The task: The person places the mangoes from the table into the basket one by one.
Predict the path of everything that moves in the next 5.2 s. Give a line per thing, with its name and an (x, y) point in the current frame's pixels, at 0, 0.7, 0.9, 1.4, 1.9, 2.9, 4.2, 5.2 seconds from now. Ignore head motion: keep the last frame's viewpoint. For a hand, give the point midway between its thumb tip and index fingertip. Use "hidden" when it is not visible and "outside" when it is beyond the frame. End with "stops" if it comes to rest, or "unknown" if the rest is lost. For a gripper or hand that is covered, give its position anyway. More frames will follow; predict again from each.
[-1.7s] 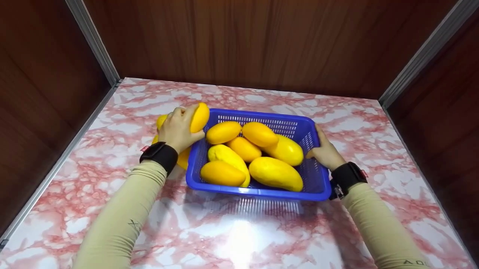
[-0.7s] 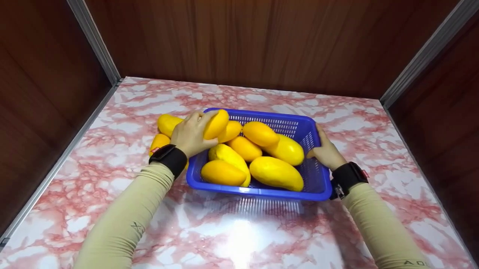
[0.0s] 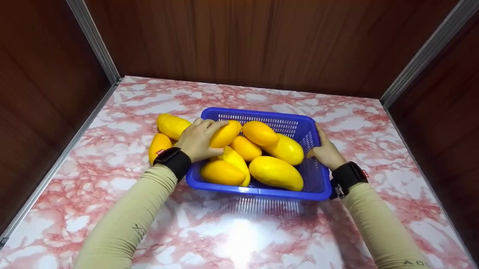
orange-yellow oval mango: (222, 135) (224, 144) (227, 148) (229, 149) (234, 151) (241, 152) (247, 154) (247, 154)
left hand: (229, 132) (234, 137) (231, 135) (232, 138) (237, 146) (243, 147) (200, 132) (174, 140)

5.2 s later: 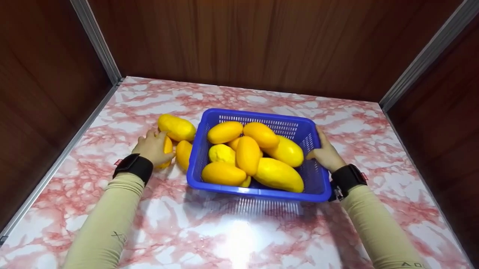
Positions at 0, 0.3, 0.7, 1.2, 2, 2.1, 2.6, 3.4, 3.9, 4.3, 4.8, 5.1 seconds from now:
orange-yellow oval mango: (163, 150) (164, 149) (164, 148) (164, 147) (156, 134) (157, 133) (166, 128) (184, 126) (187, 125) (191, 125) (201, 125) (206, 126)
left hand: (174, 140) (173, 142) (172, 143) (170, 144) (163, 131) (164, 129) (173, 122) (191, 121) (194, 120) (197, 120) (207, 123) (208, 124)

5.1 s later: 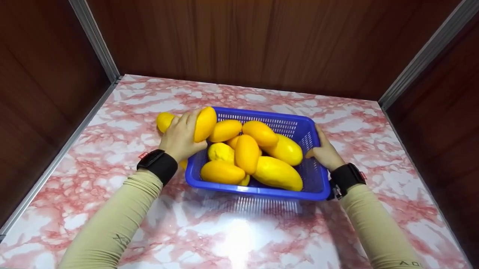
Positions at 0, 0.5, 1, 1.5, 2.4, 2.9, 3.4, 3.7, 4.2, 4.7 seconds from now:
orange-yellow oval mango: (204, 124) (215, 132) (221, 141) (222, 144) stops
golden elongated mango: (183, 163) (183, 163) (183, 163) (183, 163) (183, 163) (183, 163) (183, 163) (183, 163) (182, 153) (183, 151)
left hand: (206, 123) (218, 132) (223, 140) (224, 142) (221, 133) (208, 129) (195, 128) (189, 131) (188, 138) (189, 143)

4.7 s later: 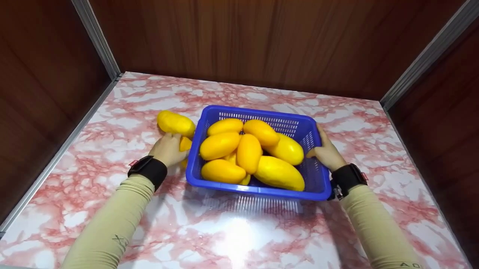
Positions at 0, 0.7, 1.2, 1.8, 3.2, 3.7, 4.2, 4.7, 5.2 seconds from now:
golden elongated mango: (184, 150) (182, 158) hidden hidden (184, 137) (182, 127) (185, 122) (193, 120) (203, 120)
left hand: (189, 141) (200, 143) (201, 145) (198, 144) (194, 130) (193, 121) (196, 117) (204, 116) (213, 116)

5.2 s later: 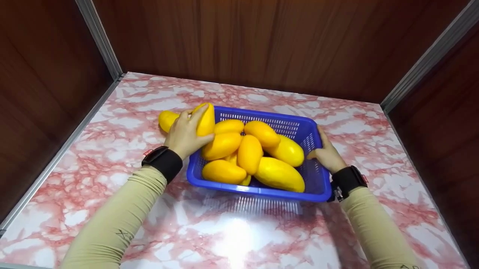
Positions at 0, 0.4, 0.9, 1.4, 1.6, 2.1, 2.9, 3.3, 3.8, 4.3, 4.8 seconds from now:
golden elongated mango: (204, 120) (217, 120) (249, 134) (264, 139) (272, 144) (291, 162) (298, 178) (294, 180) stops
left hand: (215, 117) (229, 118) (260, 133) (275, 139) (283, 145) (299, 165) (300, 174) (290, 173) (275, 151) (259, 135) (241, 123)

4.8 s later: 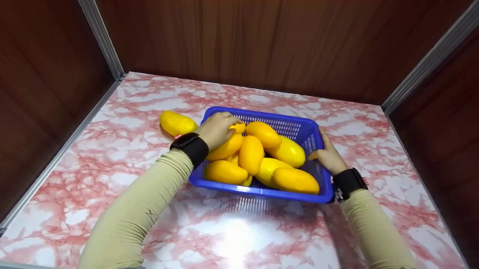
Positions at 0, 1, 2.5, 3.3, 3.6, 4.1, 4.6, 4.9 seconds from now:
large bright yellow mango: (178, 124) (178, 124) (178, 124) (181, 122) (183, 123) (184, 124) (187, 120) (188, 113)
left hand: (243, 124) (214, 117) (198, 127) (197, 127) (196, 125) (195, 125) (195, 120) (196, 114)

